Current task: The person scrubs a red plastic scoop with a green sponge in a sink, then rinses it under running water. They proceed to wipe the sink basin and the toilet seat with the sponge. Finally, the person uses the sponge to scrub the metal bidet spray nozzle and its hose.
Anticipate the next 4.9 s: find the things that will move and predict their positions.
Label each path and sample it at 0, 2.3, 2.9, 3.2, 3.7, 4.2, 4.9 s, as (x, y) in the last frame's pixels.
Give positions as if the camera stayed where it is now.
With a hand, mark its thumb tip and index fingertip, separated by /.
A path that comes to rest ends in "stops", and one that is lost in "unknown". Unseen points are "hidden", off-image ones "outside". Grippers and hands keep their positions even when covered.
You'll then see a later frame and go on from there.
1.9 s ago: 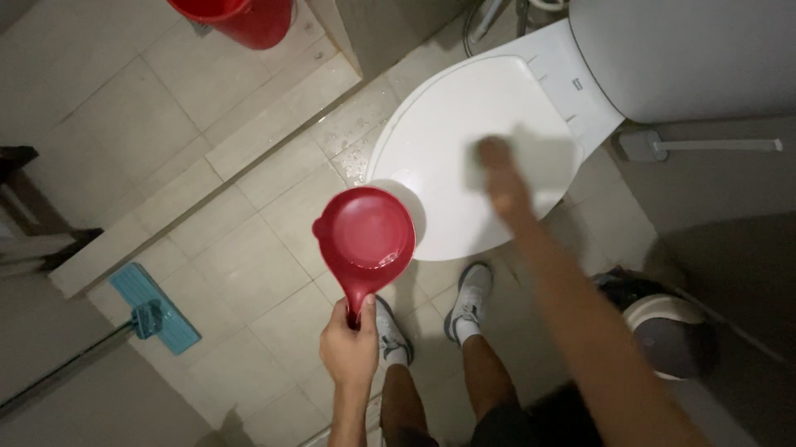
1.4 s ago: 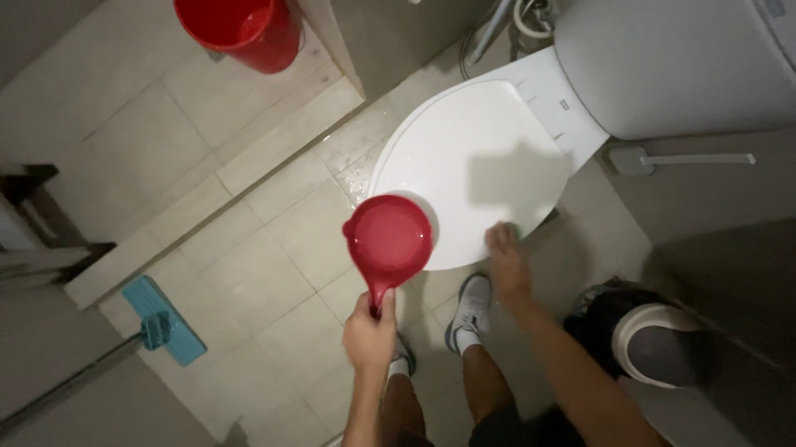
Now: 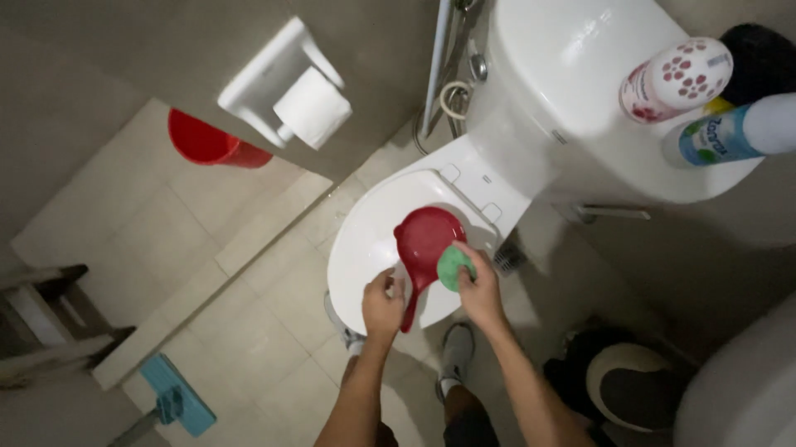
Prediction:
round green sponge: (455, 267) (440, 229) stops
left hand: (402, 278)/(391, 270) outside outside outside outside outside (450, 22)/(442, 12)
right hand: (463, 268)/(456, 242) outside outside outside outside/(517, 2) outside outside

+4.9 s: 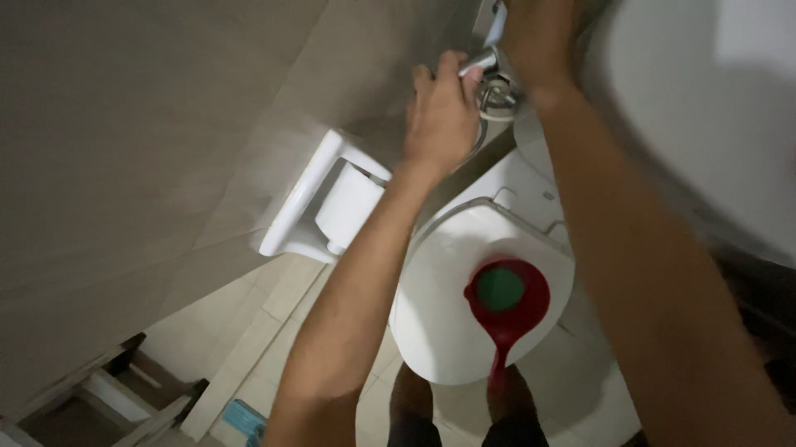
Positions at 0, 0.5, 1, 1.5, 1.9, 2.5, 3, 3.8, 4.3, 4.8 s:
round green sponge: (499, 288) (499, 288) (499, 288) (499, 288) (499, 288) (485, 283) (522, 301) hidden hidden (485, 321)
metal bidet sprayer with hose: (476, 63) (451, 101) (458, 141) (478, 294) (463, 336) (454, 359) (484, 342) (481, 311) (473, 317) (479, 327)
left hand: (475, 72)/(460, 55) (452, 110)/(443, 105) (466, 151)/(452, 134) (467, 290)/(458, 270) (460, 337)/(461, 315) (423, 357)/(447, 326) (466, 333)/(495, 328) (443, 306)/(494, 309) (436, 318)/(487, 319) (441, 328)/(493, 343)
right hand: outside outside (505, 31)/(485, 27) (485, 313)/(492, 292) (481, 355)/(479, 335) (486, 300)/(469, 277) (514, 297)/(512, 290) (508, 339)/(480, 316) (502, 347)/(474, 315) (510, 345)/(482, 322)

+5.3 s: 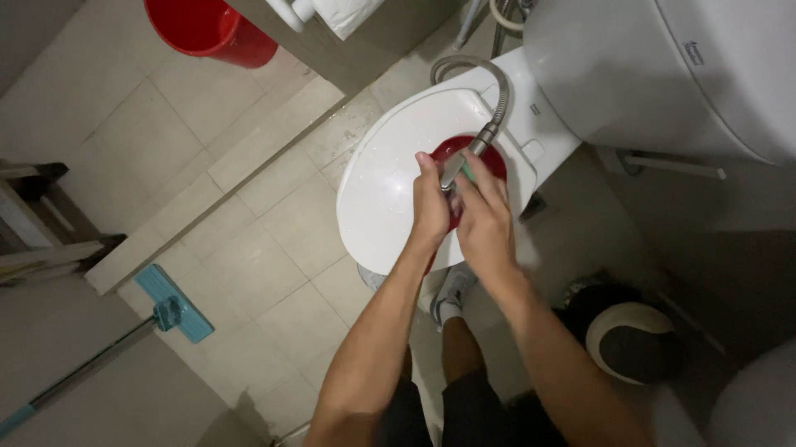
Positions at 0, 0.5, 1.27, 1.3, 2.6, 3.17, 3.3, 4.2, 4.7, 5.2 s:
round green sponge: (469, 171) (468, 171) (498, 136) (497, 136) (556, 144) (554, 106) (551, 90) (506, 126) (517, 135) (500, 166)
metal bidet sprayer with hose: (455, 168) (455, 168) (470, 172) (470, 170) (504, 130) (510, 131) (501, 132) (489, 162) (487, 163) (491, 146)
left hand: (419, 155)/(470, 170) (416, 153)/(469, 183) (438, 156)/(473, 191) (438, 154)/(472, 190) (496, 152)/(502, 112) (492, 158)/(490, 136) (486, 158)/(483, 140) (479, 187)/(477, 156) (472, 188)/(469, 161) (474, 187)/(471, 154)
right hand: (475, 197)/(460, 167) (479, 193)/(464, 168) (504, 164)/(490, 134) (501, 169)/(487, 137) (544, 163)/(561, 134) (542, 133)/(554, 100) (533, 134)/(541, 99) (532, 110)/(517, 107) (525, 150)/(514, 126) (500, 189)/(496, 167)

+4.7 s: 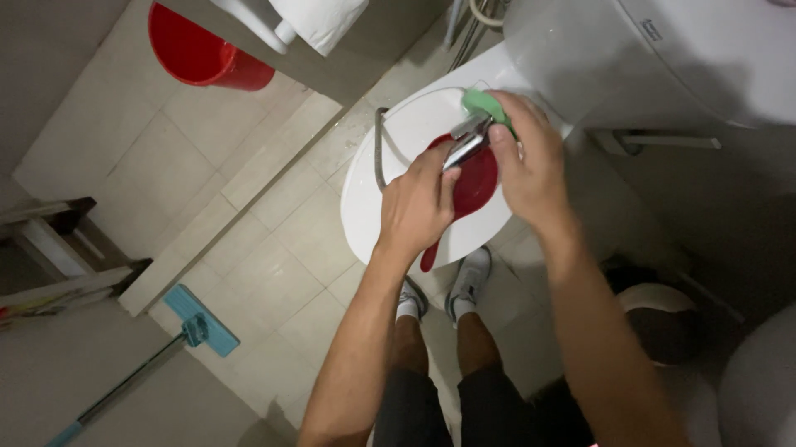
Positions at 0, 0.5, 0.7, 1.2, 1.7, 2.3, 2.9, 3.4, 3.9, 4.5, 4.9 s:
round green sponge: (488, 108) (478, 142) (486, 144) (464, 154) (492, 125) (496, 121) (468, 146) (475, 159) (464, 150) (477, 152) (470, 143)
metal bidet sprayer with hose: (466, 142) (467, 124) (474, 127) (480, 123) (471, 161) (466, 161) (482, 122) (481, 137) (470, 137) (481, 120) (463, 112)
left hand: (455, 169)/(449, 143) (456, 167)/(448, 135) (458, 170)/(450, 138) (456, 172)/(450, 141) (457, 183)/(451, 149) (465, 178)/(455, 150) (452, 187)/(427, 124) (463, 203)/(440, 134) (468, 216)/(425, 140) (455, 181)/(438, 122) (446, 174)/(434, 133)
right hand: (500, 123)/(488, 101) (483, 166)/(475, 145) (484, 160)/(477, 137) (486, 172)/(469, 144) (515, 149)/(496, 127) (501, 145)/(478, 126) (471, 167)/(491, 135) (449, 167)/(452, 148) (431, 156)/(448, 164) (474, 154)/(471, 121) (477, 162)/(474, 132)

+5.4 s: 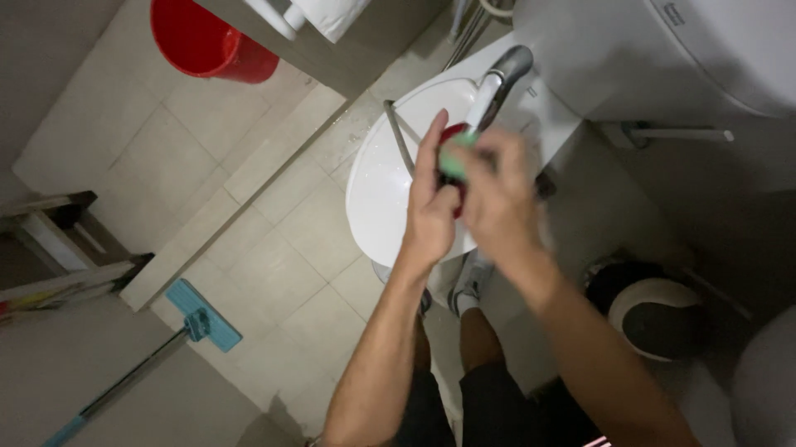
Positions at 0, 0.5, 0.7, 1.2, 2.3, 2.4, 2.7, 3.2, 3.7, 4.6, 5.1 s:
round green sponge: (455, 158) (586, 115) (472, 143) (471, 156) (453, 159) (486, 153) (449, 167) (450, 160) (517, 155) (490, 163) (500, 144)
metal bidet sprayer with hose: (490, 94) (443, 137) (439, 174) (458, 185) (414, 147) (415, 154) (410, 154) (414, 155) (431, 157) (448, 153) (451, 150)
left hand: (452, 197)/(444, 116) (444, 163)/(446, 165) (463, 185)/(457, 176) (487, 194)/(460, 193) (404, 161)/(431, 189) (399, 164)/(432, 191) (399, 165)/(441, 180) (400, 164)/(436, 191) (411, 165)/(440, 196) (437, 163)/(467, 186) (433, 157)/(447, 198)
right hand: (474, 167)/(461, 142) (590, 134)/(600, 99) (499, 173)/(490, 115) (490, 143)/(485, 170) (475, 171)/(478, 141) (489, 167)/(489, 140) (454, 180)/(456, 156) (473, 169)/(465, 153) (519, 162)/(522, 141) (498, 165)/(491, 151) (494, 145)/(491, 131)

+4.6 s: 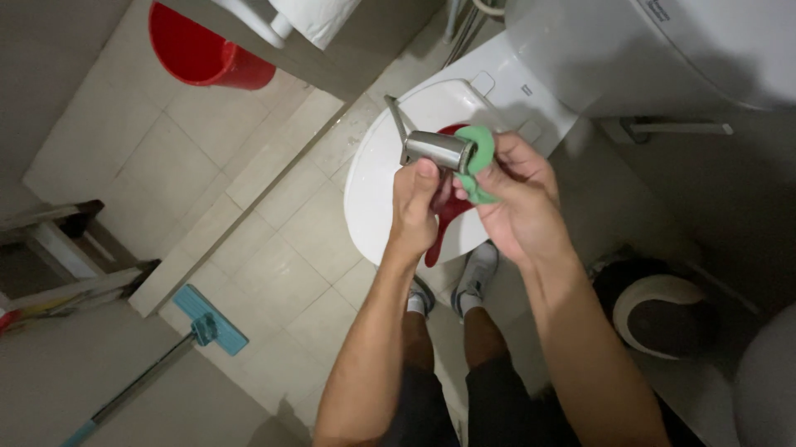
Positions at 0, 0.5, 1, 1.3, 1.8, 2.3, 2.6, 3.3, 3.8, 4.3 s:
round green sponge: (476, 160) (484, 141) (462, 137) (434, 154) (412, 165) (436, 189) (418, 181) (425, 148) (429, 126) (418, 149)
metal bidet sprayer with hose: (435, 153) (438, 149) (432, 109) (415, 78) (374, 86) (371, 115) (323, 130) (152, 98) (132, 33) (194, 40)
left hand: (423, 163)/(457, 185) (419, 157)/(439, 198) (415, 122)/(453, 127) (387, 87)/(453, 62) (347, 104)/(411, 63) (346, 140)/(411, 148) (291, 155)/(374, 152) (294, 150)/(331, 134) (207, 92)/(279, 120) (267, 120)/(323, 148)
right hand: (484, 162)/(477, 149) (479, 143)/(475, 129) (457, 149)/(466, 137) (447, 177)/(443, 151) (432, 184)/(423, 158) (406, 181)/(413, 169) (383, 172)/(390, 166) (363, 152)/(378, 150) (404, 130)/(421, 129) (386, 145)/(398, 131)

